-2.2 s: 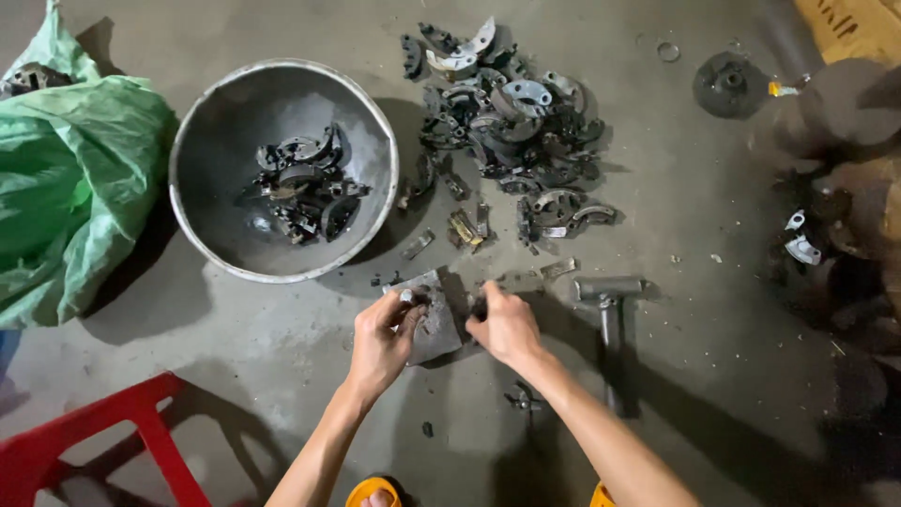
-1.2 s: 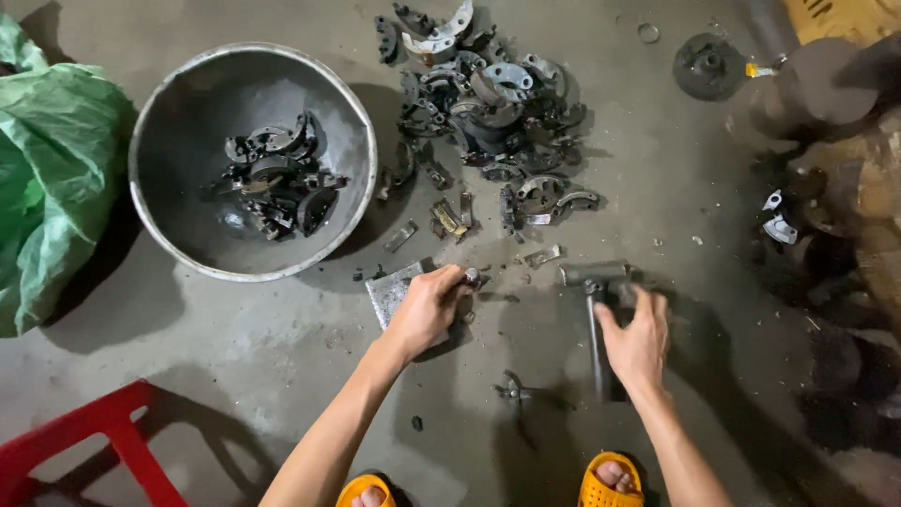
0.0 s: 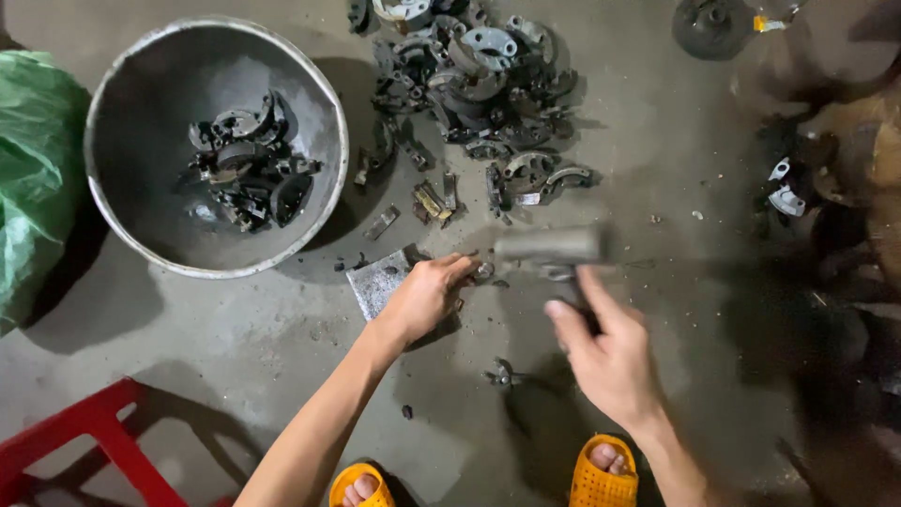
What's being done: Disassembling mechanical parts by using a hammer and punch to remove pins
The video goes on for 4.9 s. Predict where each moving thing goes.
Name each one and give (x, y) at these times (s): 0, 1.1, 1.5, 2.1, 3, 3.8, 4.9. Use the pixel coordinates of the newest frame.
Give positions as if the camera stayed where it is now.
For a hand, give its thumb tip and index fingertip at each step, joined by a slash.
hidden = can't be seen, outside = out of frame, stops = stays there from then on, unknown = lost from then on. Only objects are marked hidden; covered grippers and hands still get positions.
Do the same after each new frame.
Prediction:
metal hammer: (563, 279) (554, 307) (538, 316) (548, 316) (545, 280) (571, 268) (602, 282)
steel punch rod: (477, 272) (467, 281) (469, 282) (452, 262) (468, 261) (406, 269) (483, 272)
left hand: (453, 292)/(478, 265) (453, 297)/(466, 281) (453, 311)/(471, 290) (445, 277)/(441, 274) (454, 279)/(465, 269) (430, 276)/(426, 278) (468, 298)/(474, 287)
right hand: (552, 319)/(565, 260) (545, 344)/(560, 290) (527, 335)/(535, 312) (540, 354)/(557, 299) (534, 298)/(543, 250) (556, 278)/(567, 237) (593, 318)/(617, 293)

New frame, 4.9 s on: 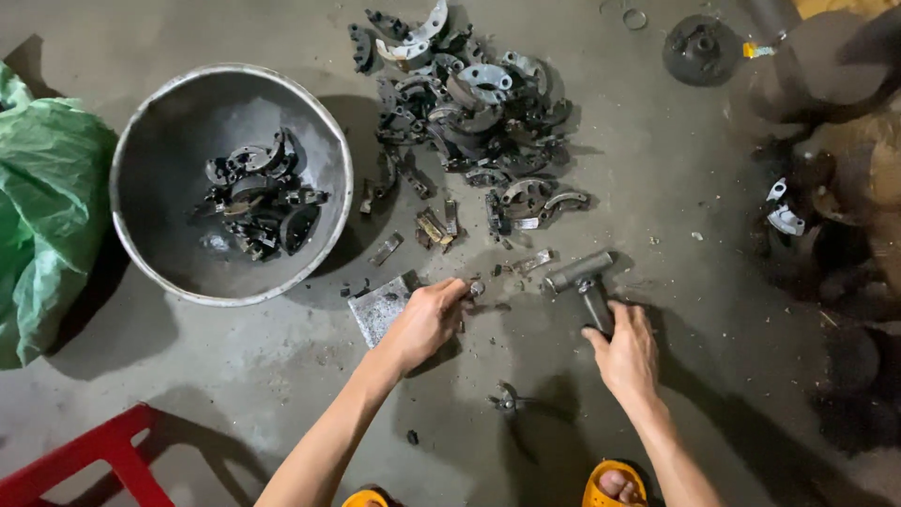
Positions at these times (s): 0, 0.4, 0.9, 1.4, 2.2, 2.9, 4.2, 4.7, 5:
metal hammer: (593, 299) (589, 303) (573, 308) (588, 301) (584, 305) (584, 305) (606, 309) (511, 305) (550, 293)
steel punch rod: (470, 292) (475, 288) (475, 294) (351, 300) (351, 335) (342, 332) (454, 289) stops
curved clutch shoe: (427, 312) (427, 312) (427, 312) (427, 312) (409, 355) (379, 344) hidden hidden hidden
left hand: (457, 318)/(462, 307) (457, 314)/(467, 297) (455, 308)/(463, 306) (360, 311)/(360, 309) (365, 349)/(365, 351) (362, 344)/(359, 344) (450, 300)/(454, 299) (451, 317)/(454, 308) (454, 312)/(451, 308)
right hand: (587, 335)/(610, 309) (581, 336)/(575, 337) (546, 328)/(558, 338) (590, 335)/(607, 311) (434, 358)/(442, 326) (424, 316)/(395, 301) (580, 333)/(598, 329) (512, 331)/(518, 290) (531, 304)/(529, 298)

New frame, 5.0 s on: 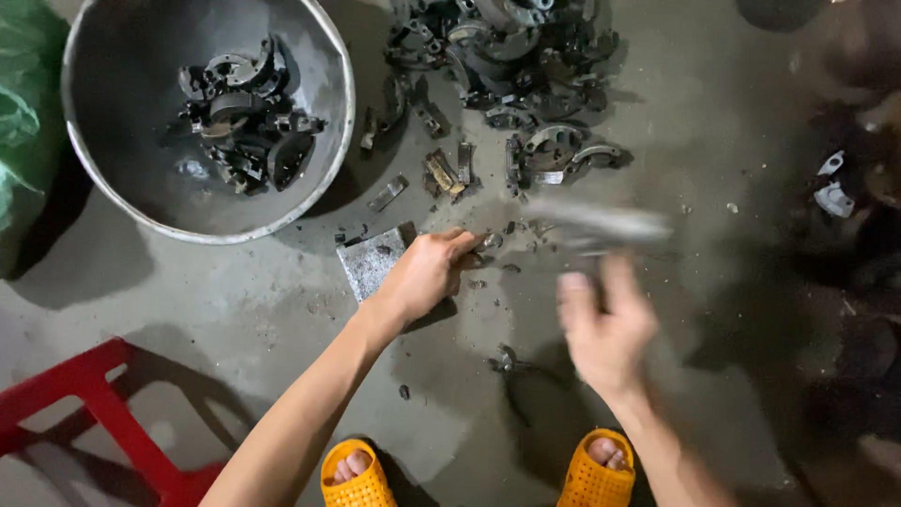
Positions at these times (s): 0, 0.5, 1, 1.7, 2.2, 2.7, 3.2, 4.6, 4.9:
metal hammer: (597, 258) (545, 248) (584, 287) (590, 295) (558, 303) (589, 291) (564, 305) (645, 258) (640, 261)
steel punch rod: (479, 242) (475, 247) (476, 278) (493, 273) (494, 280) (487, 262) (480, 254) (393, 367) (393, 367)
left hand: (475, 264)/(472, 260) (459, 269)/(464, 263) (454, 286)/(467, 275) (471, 285)/(479, 272) (473, 286)/(482, 283) (460, 276)/(474, 266) (458, 277)/(458, 258) (428, 277)/(433, 272) (437, 313)/(442, 280)
right hand: (570, 266)/(568, 259) (545, 274)/(548, 238) (572, 325)/(586, 270) (577, 336)/(593, 277) (551, 337)/(569, 288) (573, 325)/(586, 277) (554, 340)/(566, 291) (622, 273)/(654, 256) (616, 291)/(635, 265)

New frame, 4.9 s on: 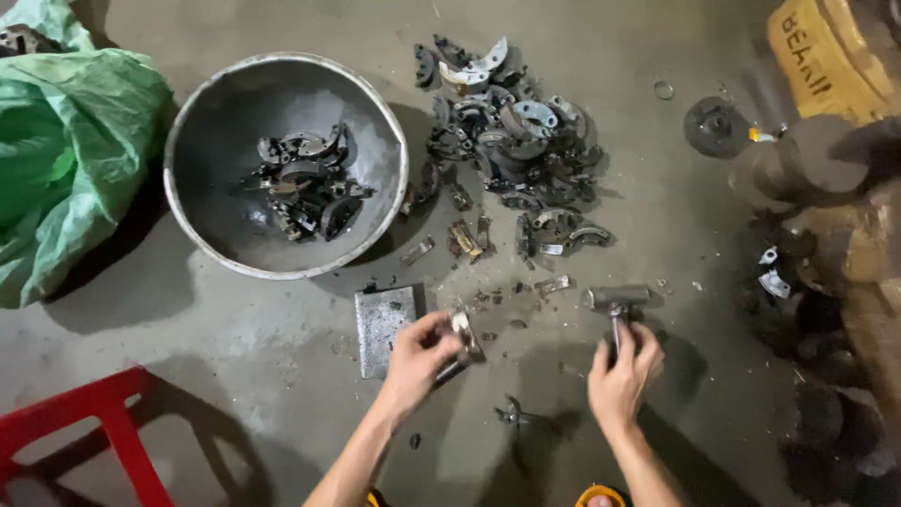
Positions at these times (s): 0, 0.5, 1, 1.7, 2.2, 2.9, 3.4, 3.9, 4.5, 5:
metal hammer: (619, 320) (629, 329) (629, 329) (629, 329) (649, 320) (642, 322) (642, 327) (517, 339) (486, 323) (495, 307)
steel punch rod: (448, 370) (508, 372) (547, 373) (561, 366) (585, 379) stops
square metal block: (386, 331) (386, 331) (386, 331) (405, 313) (462, 306) stops
curved clutch shoe: (465, 335) (459, 368) (412, 280) (369, 148) stops
curved clutch shoe: (458, 194) (458, 194) (458, 194) (458, 194) (474, 218) (501, 259) (439, 313) (448, 310) stops
left hand: (468, 343)/(469, 320) (447, 382)/(448, 350) (404, 288)/(405, 294) (418, 343)/(379, 315) (484, 230)/(497, 203) (477, 264)/(478, 240) (433, 310)/(424, 287) (455, 336)/(448, 326) stops
right hand: (601, 346)/(616, 323) (483, 374)/(477, 372) (576, 384)/(577, 377) (580, 386)/(590, 375) (626, 347)/(650, 336) (624, 350)/(650, 337) (632, 350)/(630, 348) (508, 358)/(513, 351) (484, 340)/(499, 341) (486, 332)/(506, 316)

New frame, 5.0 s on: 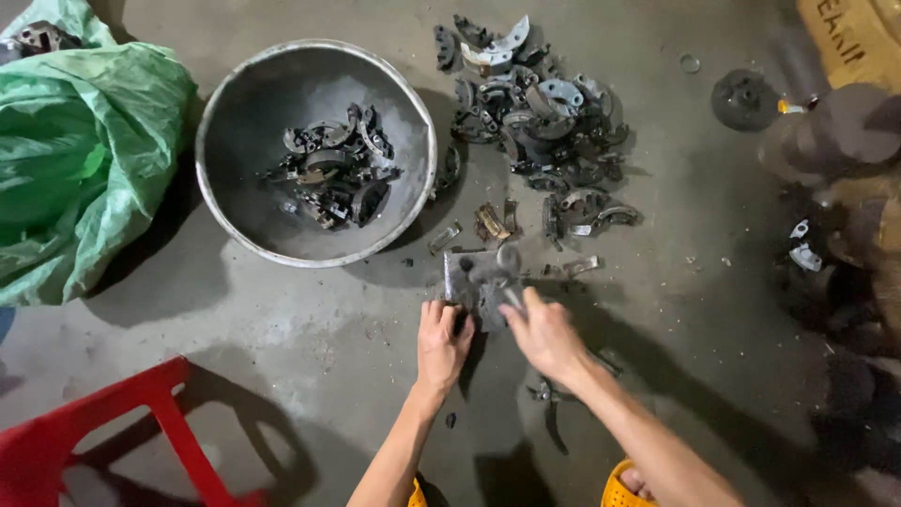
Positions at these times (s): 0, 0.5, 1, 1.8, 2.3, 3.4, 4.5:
metal hammer: (511, 292) (532, 307) (508, 298) (513, 276) (539, 281) (505, 298) (661, 304)
curved clutch shoe: (465, 293) (466, 292) (461, 293) (463, 305) (475, 295) (481, 308) (502, 287)
left hand: (472, 317)/(463, 315) (477, 317)/(464, 308) (471, 316)/(463, 314) (438, 321)/(449, 326) (464, 308)/(458, 297) (475, 315)/(467, 311) (492, 343)/(473, 250)
right hand: (501, 318)/(519, 301) (518, 317)/(523, 324) (501, 321)/(515, 320) (500, 295)/(515, 303) (539, 311)/(541, 273) (505, 328)/(522, 324) (512, 306)/(517, 290)

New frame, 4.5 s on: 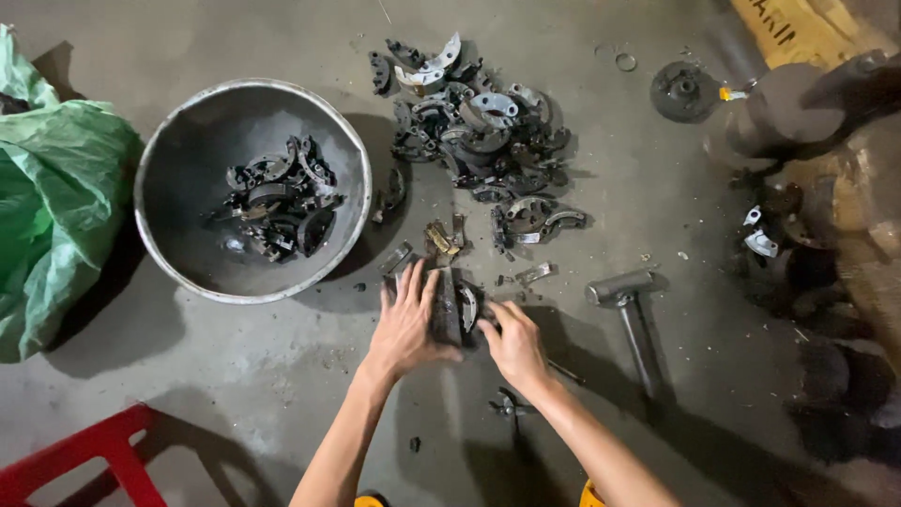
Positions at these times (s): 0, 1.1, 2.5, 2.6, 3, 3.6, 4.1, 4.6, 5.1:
metal hammer: (629, 313) (629, 313) (605, 316) (599, 316) (547, 300) (557, 301) (555, 306) (550, 293) (553, 295)
steel punch rod: (562, 370) (506, 316) (479, 280) (487, 282) (488, 289) (449, 258) (479, 272) (464, 272) (482, 283)
square metal block: (428, 306) (416, 323) stops
left hand: (458, 366)/(434, 272) (453, 323)/(451, 313) (481, 299)/(474, 293) (487, 302)/(478, 297) (489, 307)/(478, 300) (464, 280)/(453, 278) (473, 293)/(475, 285) (471, 288)/(465, 289) (467, 298)/(473, 294)
right hand: (480, 325)/(484, 308) (500, 326)/(508, 308) (590, 330)/(594, 341) (581, 323)/(577, 333) (542, 315)/(542, 292) (555, 318)/(555, 289) (552, 325)/(555, 297) (547, 312)/(548, 278) (550, 313)/(553, 283)

